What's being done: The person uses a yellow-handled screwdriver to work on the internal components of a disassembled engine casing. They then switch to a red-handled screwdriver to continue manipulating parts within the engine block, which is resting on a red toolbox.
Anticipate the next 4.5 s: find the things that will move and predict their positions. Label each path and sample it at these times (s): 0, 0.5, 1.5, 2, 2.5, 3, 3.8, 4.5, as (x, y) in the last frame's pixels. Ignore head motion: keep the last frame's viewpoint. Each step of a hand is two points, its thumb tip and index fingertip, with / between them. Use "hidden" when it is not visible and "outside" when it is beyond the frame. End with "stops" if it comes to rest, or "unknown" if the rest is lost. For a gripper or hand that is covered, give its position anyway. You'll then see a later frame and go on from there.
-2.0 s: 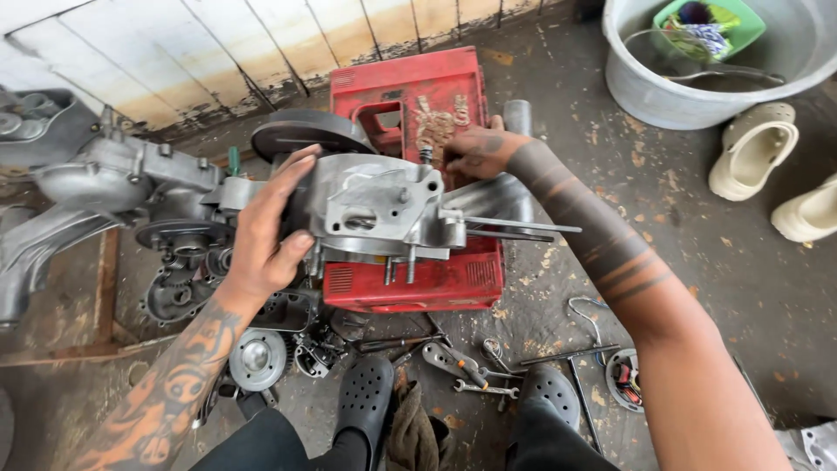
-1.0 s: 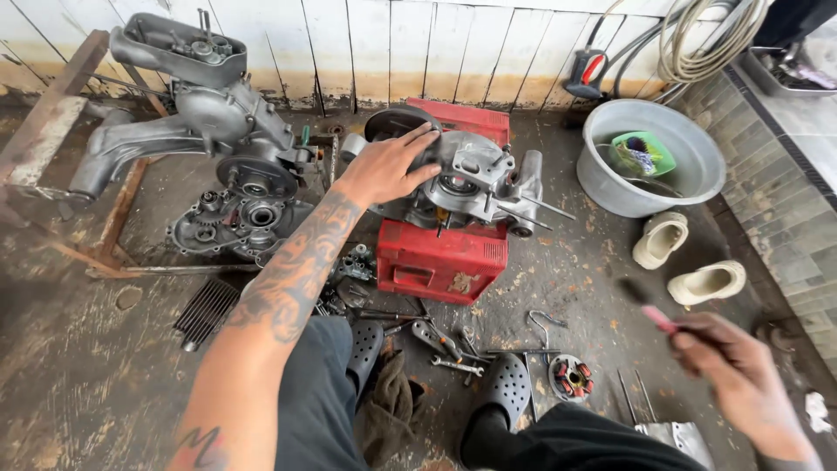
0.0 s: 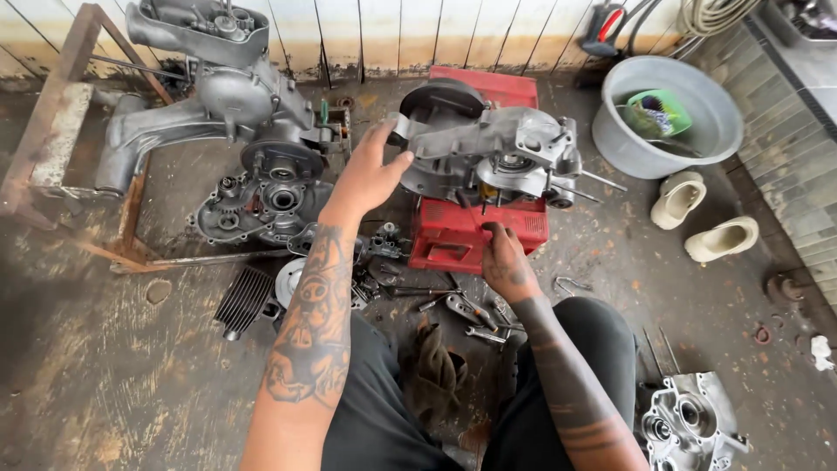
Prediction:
small red-handled wire brush: (479, 220) (442, 189) (409, 193) (426, 193) (447, 208) (441, 206) (426, 237) (466, 240)
left hand: (411, 153)/(395, 120) (407, 158)/(373, 122) (398, 173)/(383, 129) (397, 180)/(371, 130) (407, 185)/(401, 188) (409, 191)/(401, 195) (407, 186)/(398, 188) (411, 185)/(404, 189)
right hand: (486, 248)/(484, 223) (435, 228)/(438, 191) (410, 236)/(414, 200) (419, 213)/(430, 189) (456, 197)/(452, 194) (440, 214)/(438, 207) (433, 249)/(421, 250) (469, 258)/(458, 258)

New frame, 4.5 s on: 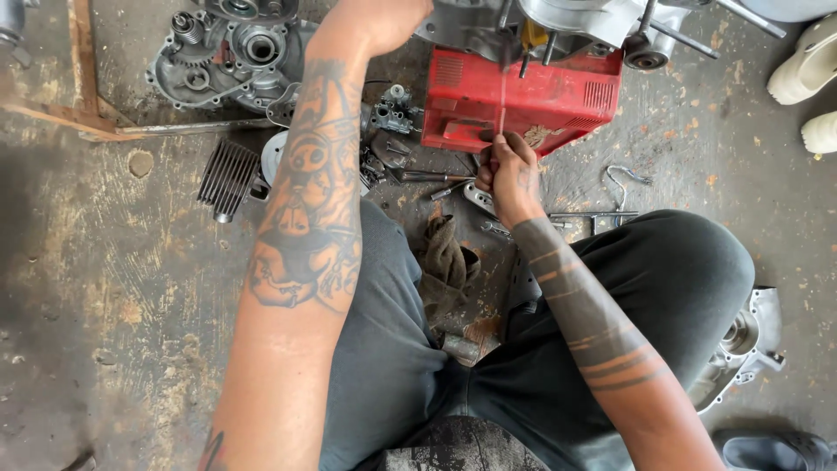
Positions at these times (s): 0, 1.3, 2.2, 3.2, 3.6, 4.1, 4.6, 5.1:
small red-handled wire brush: (502, 107) (479, 96) (505, 101) (500, 91) (499, 91) (494, 73) (491, 64) (507, 59)
left hand: (424, 11)/(414, 19) (421, 18)/outside (430, 15)/outside (424, 20)/outside (427, 14)/outside (435, 17)/outside (421, 25)/outside (435, 17)/outside
right hand: (502, 135)/(487, 134) (483, 127)/(471, 125) (502, 142)/(499, 139) (503, 116)/(489, 122) (503, 110)/(489, 116) (484, 96)/(472, 101) (479, 89)/(482, 89) (505, 74)/(495, 79)

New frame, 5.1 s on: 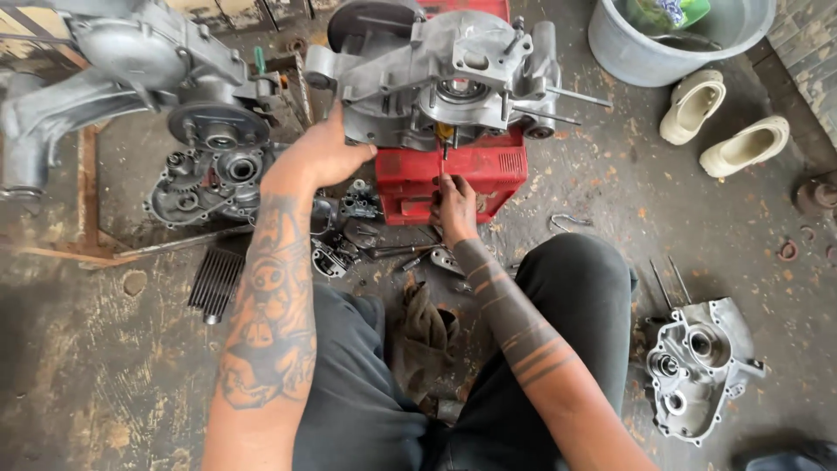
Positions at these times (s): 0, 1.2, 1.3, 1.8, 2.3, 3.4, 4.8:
left hand: (375, 149)/(341, 116) (418, 132)/(416, 132) (418, 131)/(414, 132) (410, 132)/(415, 132) (413, 138)/(408, 153) (411, 130)/(407, 146) (417, 138)/(410, 154)
right hand: (442, 176)/(436, 180) (435, 169)/(425, 173) (430, 173)/(420, 177) (433, 176)/(429, 172) (445, 174)/(431, 176) (432, 179)/(415, 179) (432, 186)/(426, 185)

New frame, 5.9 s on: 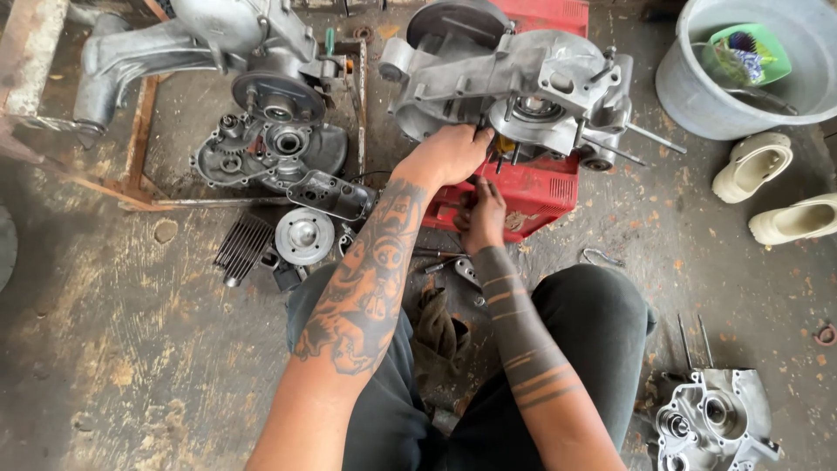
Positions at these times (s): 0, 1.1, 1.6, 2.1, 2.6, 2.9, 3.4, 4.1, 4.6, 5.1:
small red-handled wire brush: (481, 170) (483, 181) (479, 196) (478, 198) (462, 210) (472, 192) (474, 181) (478, 190) (474, 176) (445, 205)
left hand: (489, 135)/(476, 151) (491, 139)/(476, 157) (489, 141)/(475, 164) (484, 140)/(467, 174) (488, 144)/(473, 169) (487, 140)/(474, 171) (484, 139)/(468, 151) (497, 138)/(485, 162) (480, 137)/(468, 161) (495, 135)/(474, 149)
right hand: (485, 181)/(471, 183) (479, 181)/(478, 187) (488, 181)/(477, 187) (485, 188)/(474, 187) (477, 196)/(465, 199) (474, 192)/(467, 198) (473, 188)/(466, 189) (489, 189)/(480, 192) (474, 187)/(450, 192) (444, 230)/(446, 234)

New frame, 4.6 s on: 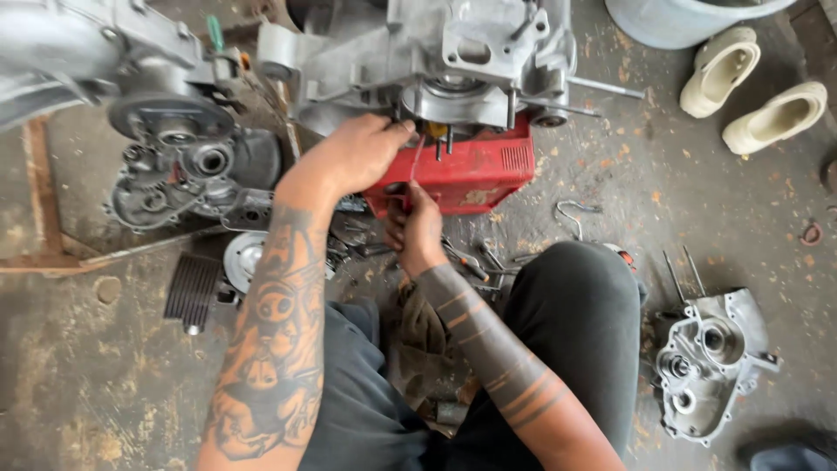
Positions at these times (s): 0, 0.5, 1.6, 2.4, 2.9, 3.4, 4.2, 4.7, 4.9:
small red-handled wire brush: (416, 162) (394, 201) (792, 57) (531, 31) (516, 37) (534, 25) (510, 24) (557, 7) (529, 19)
left hand: (396, 131)/(396, 157) (414, 123)/(401, 140) (407, 84)/(401, 75) (432, 85)/(431, 18) (434, 97)/(436, 23) (434, 104)/(439, 46) (437, 117)/(436, 70) (430, 123)/(431, 75) (431, 125)/(431, 77)
right hand: (419, 176)/(394, 187) (398, 231)/(406, 230) (836, 109)/(791, 130) outside/(583, 17) (541, 1)/(567, 7) outside/(575, 5) outside outside outside

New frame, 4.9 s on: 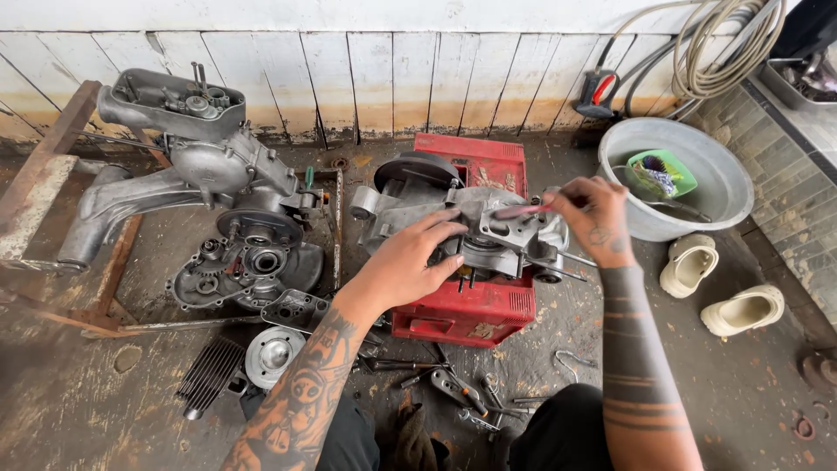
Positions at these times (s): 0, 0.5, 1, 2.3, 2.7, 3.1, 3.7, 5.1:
small red-handled wire brush: (528, 209) (516, 224) (559, 213) (584, 238) (578, 218) (561, 214) (564, 207) (562, 204)
left hand: (459, 262)/(463, 233) (462, 266)/(467, 236) (457, 263)/(468, 234) (481, 272)/(486, 238) (466, 260)/(473, 228) (468, 260)/(472, 229) (465, 263)/(467, 224) (466, 281)/(467, 222)
right hand: (538, 197)/(557, 201) (535, 207)/(556, 205) (570, 206)/(583, 211) (602, 223)/(609, 225) (584, 205)/(597, 214) (574, 205)/(587, 215) (577, 193)/(584, 206) (574, 189)/(582, 207)

